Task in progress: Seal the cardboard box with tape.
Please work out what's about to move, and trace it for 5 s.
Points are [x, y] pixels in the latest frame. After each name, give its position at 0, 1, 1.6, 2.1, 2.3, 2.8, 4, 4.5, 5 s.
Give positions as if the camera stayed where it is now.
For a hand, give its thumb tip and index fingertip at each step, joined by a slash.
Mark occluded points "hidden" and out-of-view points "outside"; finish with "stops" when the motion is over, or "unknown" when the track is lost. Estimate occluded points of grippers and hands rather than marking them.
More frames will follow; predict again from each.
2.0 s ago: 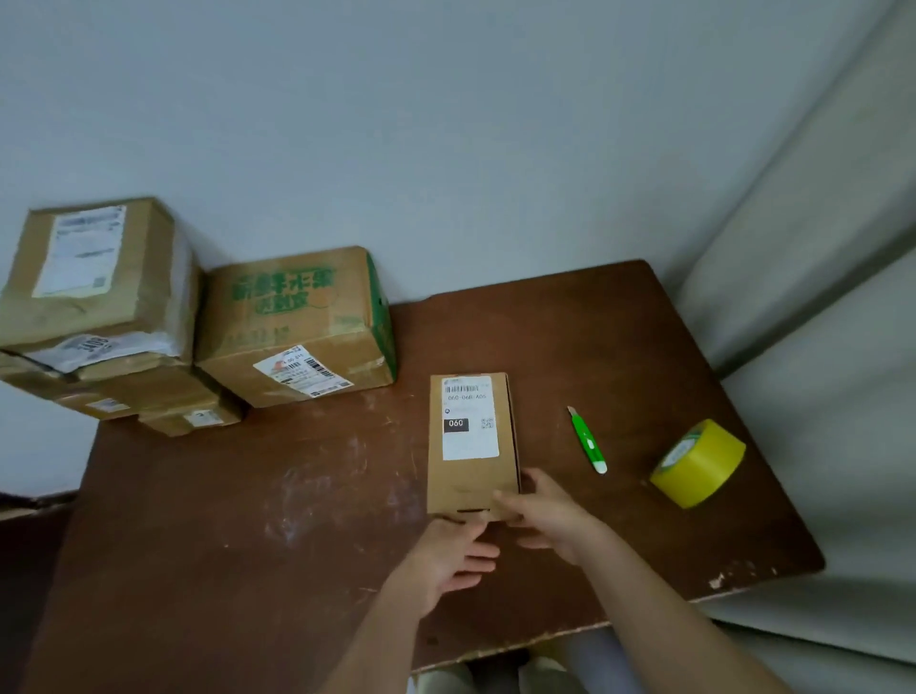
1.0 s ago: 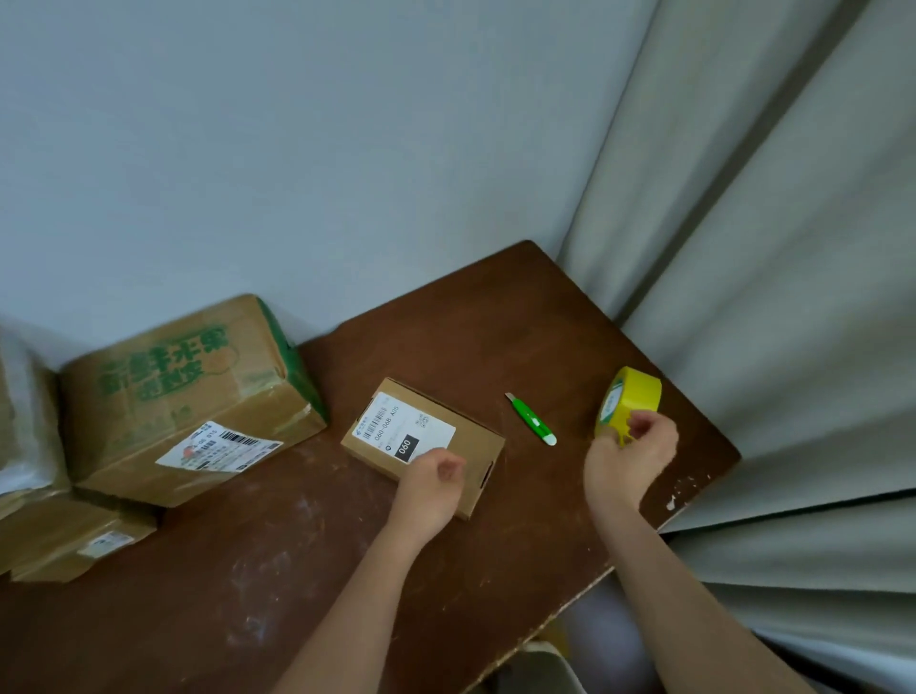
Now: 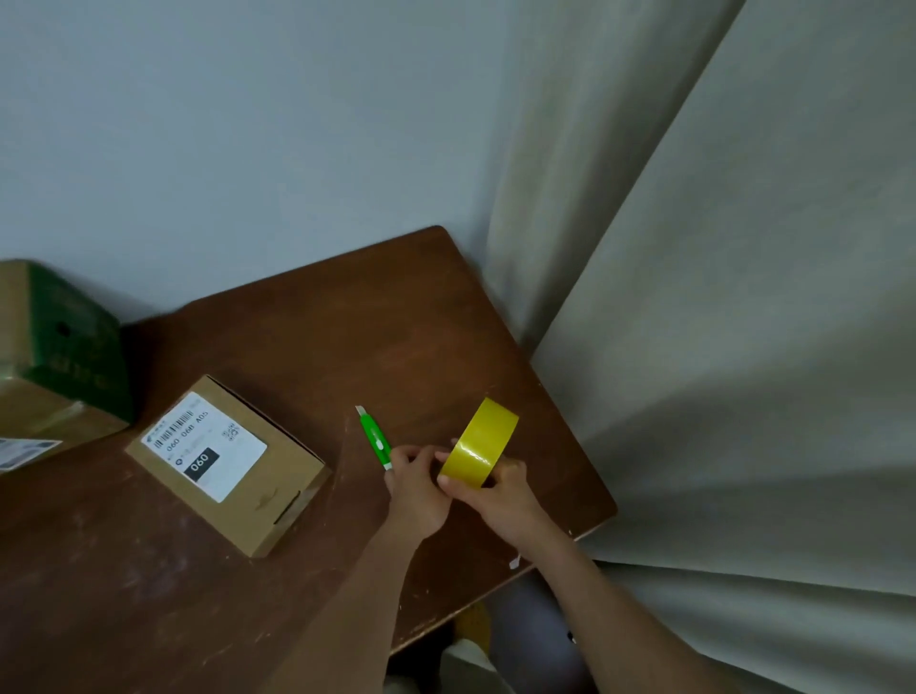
yellow tape roll: [479, 444] [451, 414] [287, 400] [302, 412] [313, 416] [322, 425] [321, 424] [323, 427] [324, 419]
left hand: [446, 475]/[444, 457] [408, 475]/[402, 475] [176, 443]/[176, 454] [208, 451]/[203, 461] [218, 449]/[217, 451] [227, 447]/[223, 442] stops
right hand: [428, 477]/[437, 461] [410, 430]/[426, 379] [198, 495]/[268, 361] [256, 485]/[263, 372] [271, 491]/[295, 378] [278, 490]/[308, 386] [255, 495]/[294, 389] [258, 498]/[285, 396] [261, 488]/[291, 391]

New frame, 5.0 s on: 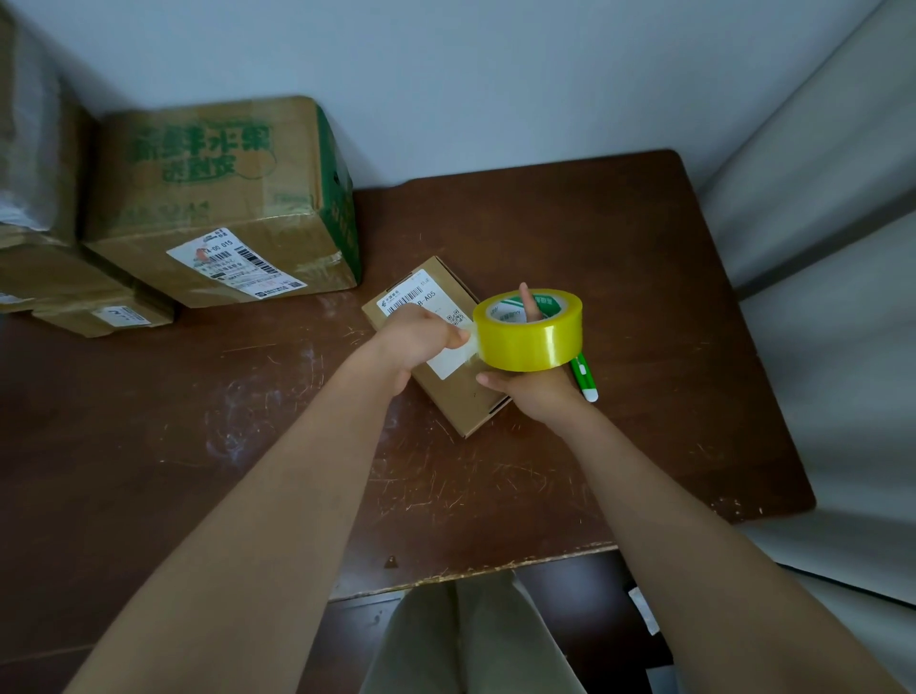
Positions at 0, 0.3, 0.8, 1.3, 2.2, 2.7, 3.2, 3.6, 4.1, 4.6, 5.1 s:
yellow tape roll: [528, 329] [528, 337] [529, 330] [542, 293] [595, 313] [590, 309] [558, 331] [544, 327] [544, 329] [544, 328] [539, 345]
left hand: [465, 331]/[453, 326] [465, 334]/[453, 331] [468, 332]/[460, 333] [472, 318]/[468, 322] [488, 348]/[490, 351] [448, 397]/[456, 394] [423, 401]/[432, 416] [416, 405]/[423, 414] [425, 407]/[419, 412] [447, 393]/[448, 409] [420, 415]/[397, 386]
right hand: [479, 378]/[521, 293] [468, 390]/[517, 296] [464, 390]/[522, 288] [529, 294]/[532, 275] [551, 304]/[611, 270] [521, 329]/[595, 270] [498, 355]/[557, 312] [486, 354]/[537, 313] [484, 358]/[537, 307] [483, 359]/[537, 301] [496, 345]/[526, 314]

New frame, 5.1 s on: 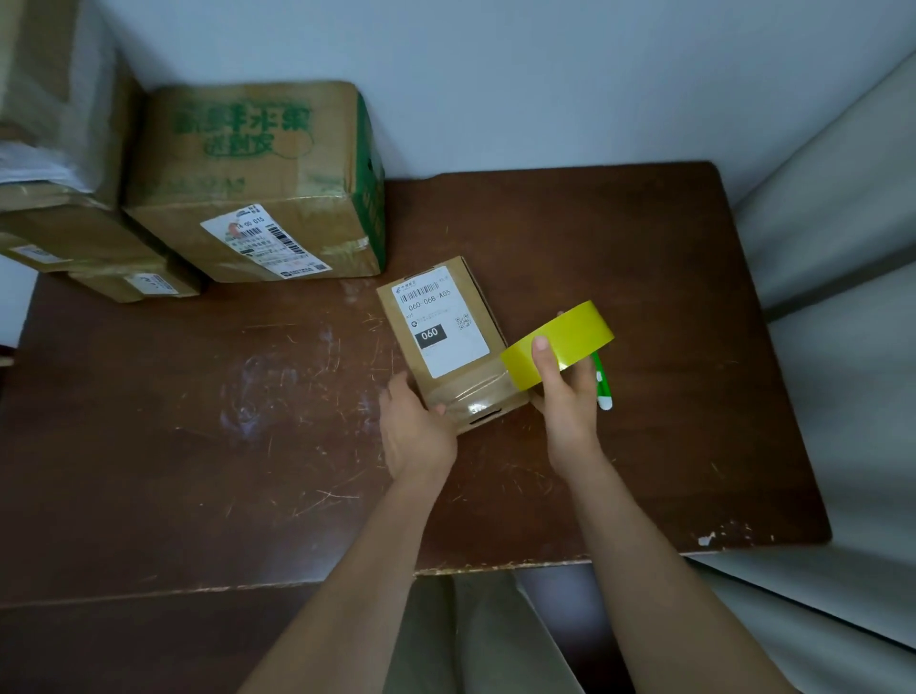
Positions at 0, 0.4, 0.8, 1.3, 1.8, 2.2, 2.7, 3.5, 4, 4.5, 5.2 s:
small flat cardboard box with white labels: [454, 345] [461, 340] [464, 338] [466, 335] [464, 332] [461, 333] [452, 329] [509, 311] [514, 307] [495, 308] [496, 304]
yellow tape roll: [558, 345] [560, 344] [612, 337] [608, 332] [579, 335] [561, 337] [551, 335] [609, 313] [623, 319] [577, 345] [583, 348]
left hand: [432, 406]/[411, 375] [452, 345]/[416, 314] [455, 348]/[415, 317] [444, 346]/[417, 315] [450, 346]/[420, 314] [437, 347]/[414, 315] [474, 366]/[471, 350] [527, 284]/[525, 241] [531, 281]/[530, 237] [506, 290]/[503, 247] [518, 290]/[462, 256]
right hand: [515, 341]/[548, 314] [529, 338]/[546, 333] [563, 342]/[604, 327] [548, 350]/[596, 338] [536, 363]/[580, 345] [527, 368]/[564, 341] [485, 367]/[554, 324] [545, 334]/[601, 315] [555, 322]/[610, 314] [558, 325]/[577, 333] [548, 330]/[572, 343]

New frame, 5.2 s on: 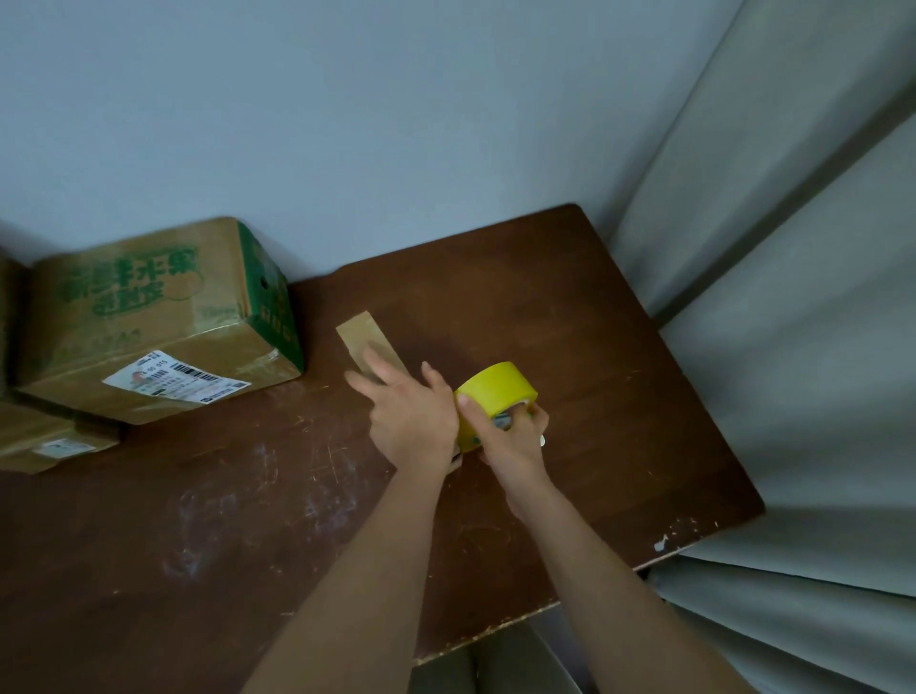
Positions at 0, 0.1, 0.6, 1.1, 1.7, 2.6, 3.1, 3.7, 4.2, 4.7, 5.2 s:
small flat cardboard box with white labels: [399, 389] [399, 390] [381, 417] [381, 440] [378, 441] [381, 439] [380, 438] [377, 431] [378, 429] [402, 410] [400, 411]
yellow tape roll: [495, 402] [493, 406] [482, 414] [464, 428] [459, 414] [487, 395] [488, 398] [486, 397] [486, 393] [477, 376] [455, 405]
left hand: [423, 365]/[364, 348] [422, 373]/[359, 351] [390, 400]/[327, 375] [371, 436]/[327, 385] [376, 454]/[359, 400] [377, 453]/[359, 402] [367, 443]/[358, 400] [410, 404]/[374, 423] [421, 403]/[357, 390] [415, 381]/[420, 350] [434, 403]/[377, 343]
right hand: [458, 395]/[486, 398] [474, 377]/[485, 397] [444, 415]/[472, 418] [440, 425]/[463, 410] [409, 440]/[446, 434] [439, 430]/[477, 421] [443, 423]/[491, 427] [444, 424]/[492, 417] [453, 421]/[480, 414] [438, 418]/[466, 393] [412, 455]/[429, 382]

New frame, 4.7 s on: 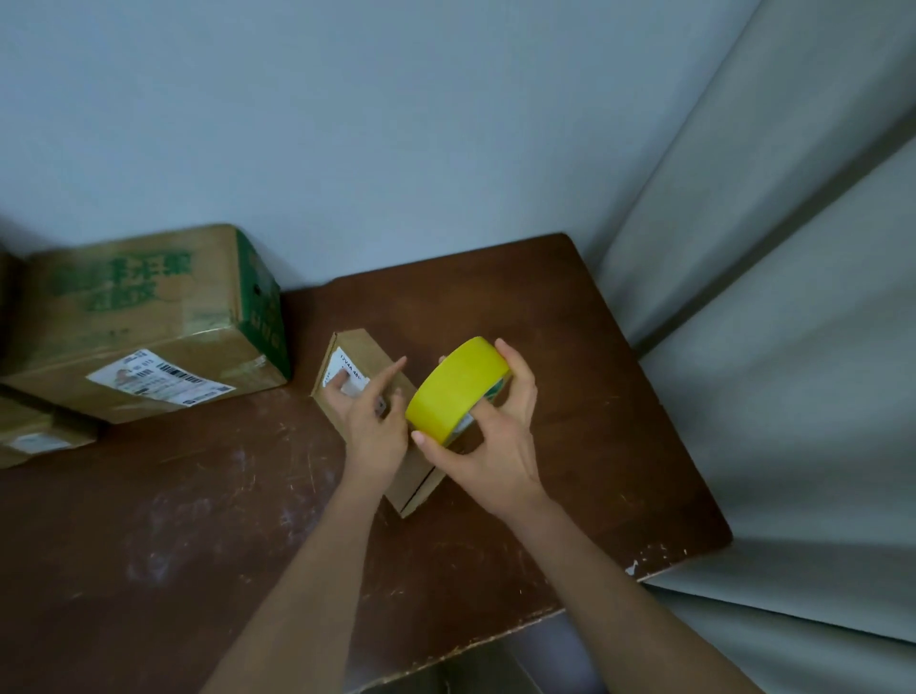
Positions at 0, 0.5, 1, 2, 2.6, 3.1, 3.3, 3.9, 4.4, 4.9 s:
small flat cardboard box with white labels: [384, 421] [382, 422] [376, 428] [366, 430] [366, 431] [367, 427] [371, 423] [346, 453] [334, 466] [352, 459]
yellow tape roll: [458, 391] [435, 417] [464, 406] [458, 423] [458, 428] [466, 430] [468, 428] [445, 445] [391, 465] [420, 449]
left hand: [398, 393]/[405, 362] [416, 415]/[363, 354] [410, 413]/[361, 362] [389, 426]/[343, 373] [388, 424]/[347, 373] [392, 408]/[343, 377] [400, 414]/[341, 375] [358, 445]/[303, 401] [332, 479]/[280, 441] [396, 507]/[384, 448]
right hand: [418, 430]/[447, 407] [389, 464]/[411, 394] [409, 439]/[451, 432] [423, 447]/[448, 437] [417, 452]/[452, 440] [426, 452]/[456, 432] [428, 451]/[453, 436] [393, 458]/[432, 451] [358, 476]/[392, 492] [400, 458]/[405, 452]

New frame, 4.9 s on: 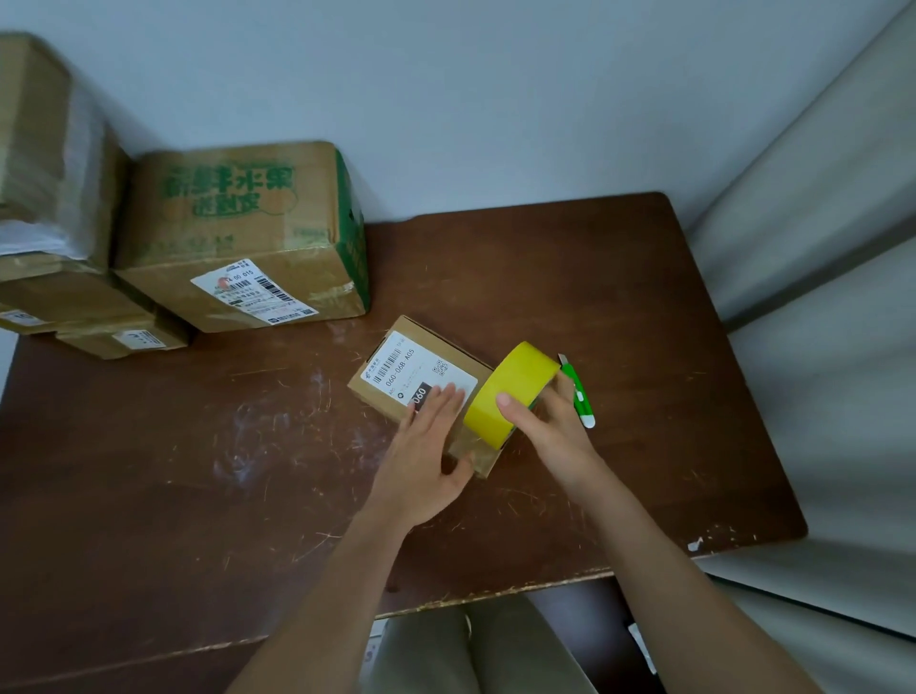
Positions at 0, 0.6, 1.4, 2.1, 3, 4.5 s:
yellow tape roll: [511, 393] [511, 401] [516, 398] [511, 385] [517, 377] [531, 381]
green utility knife: [577, 391] [577, 391] [577, 391] [579, 390] [562, 515] [518, 474]
left hand: [471, 448]/[461, 391] [479, 442]/[469, 390] [494, 437]/[486, 400] [511, 449]/[503, 377] [493, 435]/[499, 394] [493, 431]/[497, 391]
right hand: [491, 399]/[493, 395] [486, 416]/[499, 390] [493, 444]/[498, 411] [575, 383]/[595, 378] [561, 509]/[559, 497] [524, 459]/[520, 467]

